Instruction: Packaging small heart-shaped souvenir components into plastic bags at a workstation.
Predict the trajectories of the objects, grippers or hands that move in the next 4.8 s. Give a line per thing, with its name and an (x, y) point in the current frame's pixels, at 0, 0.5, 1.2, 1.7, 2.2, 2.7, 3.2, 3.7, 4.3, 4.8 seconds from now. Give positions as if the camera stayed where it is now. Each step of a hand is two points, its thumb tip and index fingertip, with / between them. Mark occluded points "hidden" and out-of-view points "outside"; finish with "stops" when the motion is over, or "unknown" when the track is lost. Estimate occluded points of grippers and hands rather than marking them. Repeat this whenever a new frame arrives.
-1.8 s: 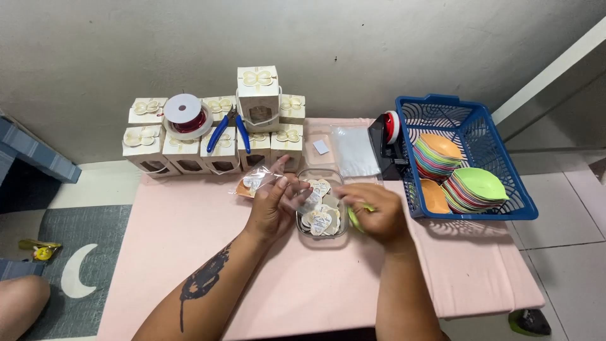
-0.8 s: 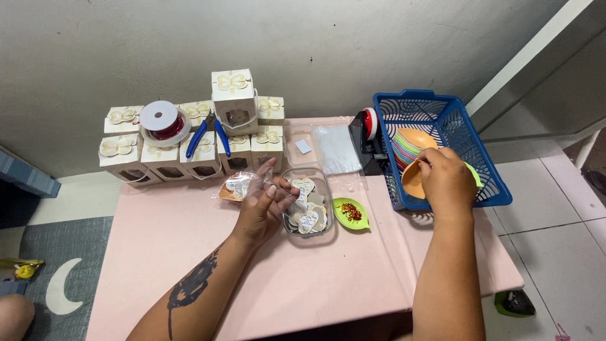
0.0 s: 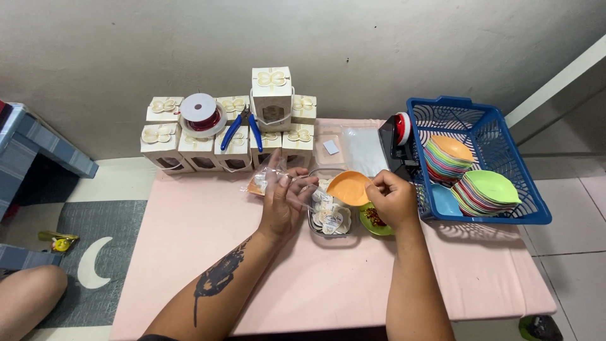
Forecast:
orange leaf-shaped dish: (349, 188) (330, 194) (312, 190) (320, 189) (320, 190) (317, 194) (318, 191) (302, 185) (307, 189) (307, 189)
small clear plastic bag: (289, 182) (289, 179) (313, 185) (322, 187) (321, 188) (320, 191) (323, 189) (314, 185) (320, 188) (319, 188)
left hand: (285, 176)/(280, 153) (295, 183)/(275, 155) (317, 194)/(298, 157) (306, 181)/(308, 165) (296, 175)/(301, 173) (294, 175)/(295, 174) (309, 181)/(316, 175) (286, 172)/(296, 163) (292, 177)/(301, 168) (291, 177)/(300, 169)
right hand: (369, 186)/(369, 188) (353, 197)/(352, 202) (339, 186)/(332, 179) (351, 181)/(347, 177) (348, 182)/(345, 180) (348, 182)/(344, 178) (353, 181)/(347, 178) (350, 188)/(347, 182) (336, 206)/(338, 201) (340, 195)/(341, 191)

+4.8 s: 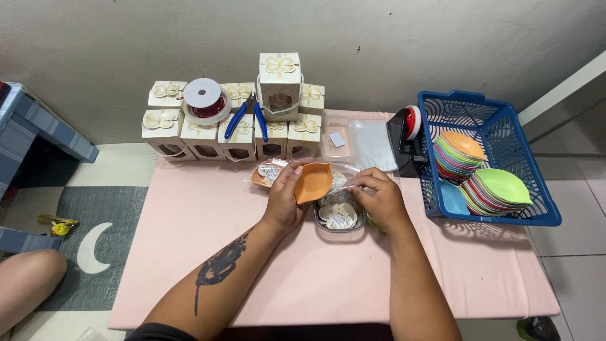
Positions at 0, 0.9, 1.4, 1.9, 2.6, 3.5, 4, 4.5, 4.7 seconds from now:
orange leaf-shaped dish: (313, 182) (313, 181) (316, 182) (316, 185) (318, 183) (325, 179) (327, 182) stops
heart-shaped printed tag: hidden (358, 174) (354, 175) (340, 182) (318, 183) (322, 179) (324, 182) (321, 186) (322, 188)
left hand: (297, 168)/(306, 160) (295, 167)/(304, 158) (298, 169)/(306, 162) (304, 173)/(311, 159) (308, 174)/(315, 160) (327, 196)/(317, 155) (323, 188)/(321, 165) (323, 187)/(309, 155) (339, 205)/(324, 161)
right hand: (347, 189)/(347, 185) (372, 173)/(370, 169) (369, 174)/(369, 169) (357, 180)/(358, 170) (350, 187)/(345, 177) (353, 181)/(349, 177) stops

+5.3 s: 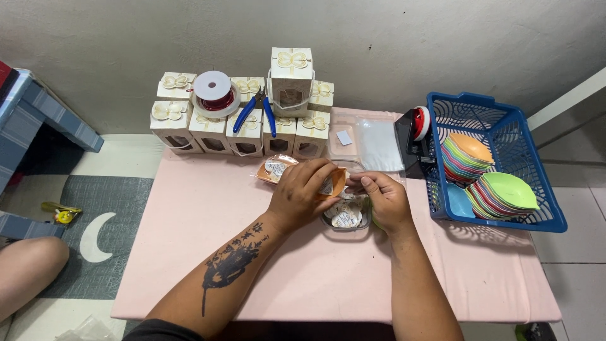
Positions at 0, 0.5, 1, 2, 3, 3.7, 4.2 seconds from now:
orange leaf-shaped dish: (332, 183) (331, 187) (323, 180) (319, 201) (325, 209) (314, 183) (315, 178)
small clear plastic bag: (340, 183) (340, 186) (335, 182) (336, 199) (339, 204) (317, 181) (316, 174)
left hand: (341, 198)/(337, 164) (336, 198)/(337, 168) (334, 193)/(331, 166) (328, 189)/(338, 190) (338, 212)/(340, 203) (315, 172)/(330, 165) (314, 167)/(324, 156)
right hand: (362, 177)/(350, 175) (362, 179)/(352, 177) (383, 175)/(372, 169) (345, 205)/(352, 193) (345, 191)/(353, 198) (332, 203)/(330, 196) (319, 204)/(315, 186)

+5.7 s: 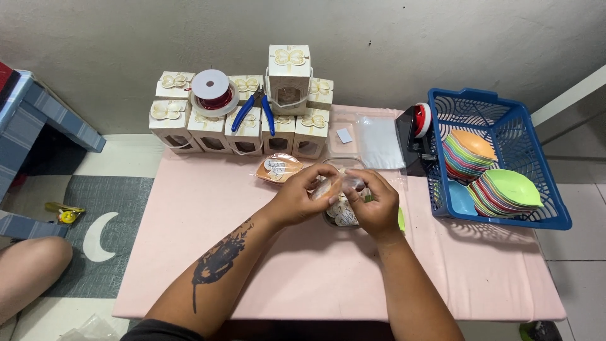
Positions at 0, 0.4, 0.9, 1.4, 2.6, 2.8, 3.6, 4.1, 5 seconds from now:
left hand: (338, 198)/(338, 172) (337, 208)/(341, 181) (335, 198)/(335, 172) (330, 202)/(334, 172) (329, 199)/(337, 174) (328, 200)/(334, 176) (332, 198)/(333, 175) (327, 194)/(328, 185) (321, 191)/(316, 192)
right hand: (343, 185)/(348, 170) (357, 180)/(356, 185) (346, 184)/(349, 179) (350, 182)/(349, 176) (350, 180)/(347, 178) (348, 184)/(344, 178) (345, 187)/(345, 181) (342, 193)/(339, 190) (340, 198)/(341, 185)

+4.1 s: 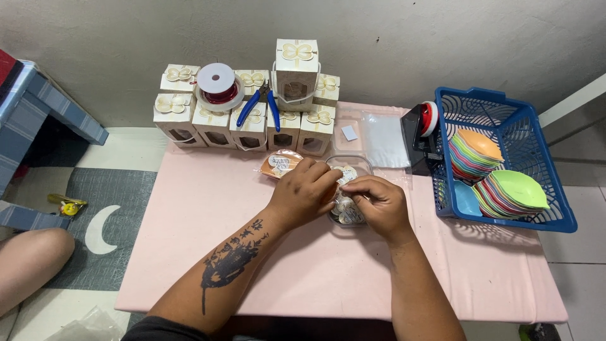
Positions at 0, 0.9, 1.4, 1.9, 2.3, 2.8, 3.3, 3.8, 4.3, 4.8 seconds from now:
left hand: (332, 192)/(333, 183) (325, 189)/(321, 189) (325, 191)/(321, 188) (326, 201)/(326, 189) (327, 202)/(327, 190) (327, 188)/(325, 185) (328, 192)/(322, 183) (330, 200)/(326, 190) (330, 191)/(325, 187) (334, 197)/(336, 181)
right hand: (347, 192)/(344, 188) (345, 197)/(346, 183) (331, 204)/(330, 187) (332, 202)/(328, 196) (337, 195)/(333, 197) (343, 192)/(339, 188) (336, 199)/(333, 186) (336, 195)/(332, 196) (341, 192)/(345, 190) (346, 185)/(346, 184)

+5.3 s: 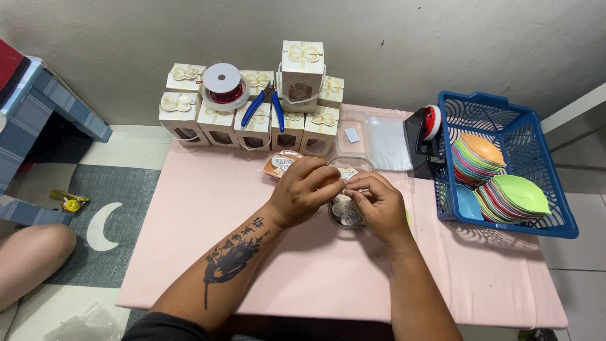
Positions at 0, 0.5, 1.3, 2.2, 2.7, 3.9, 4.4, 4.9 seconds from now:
orange leaf-shaped dish: hidden (338, 188) (329, 198) hidden hidden (333, 192) (329, 195) hidden
left hand: (337, 177)/(341, 185) (345, 203)/(349, 176) (342, 209)/(344, 188) (347, 196)/(343, 190) (348, 208)/(351, 181) (351, 203)/(348, 168) (340, 204)/(340, 193) (342, 201)/(342, 200)

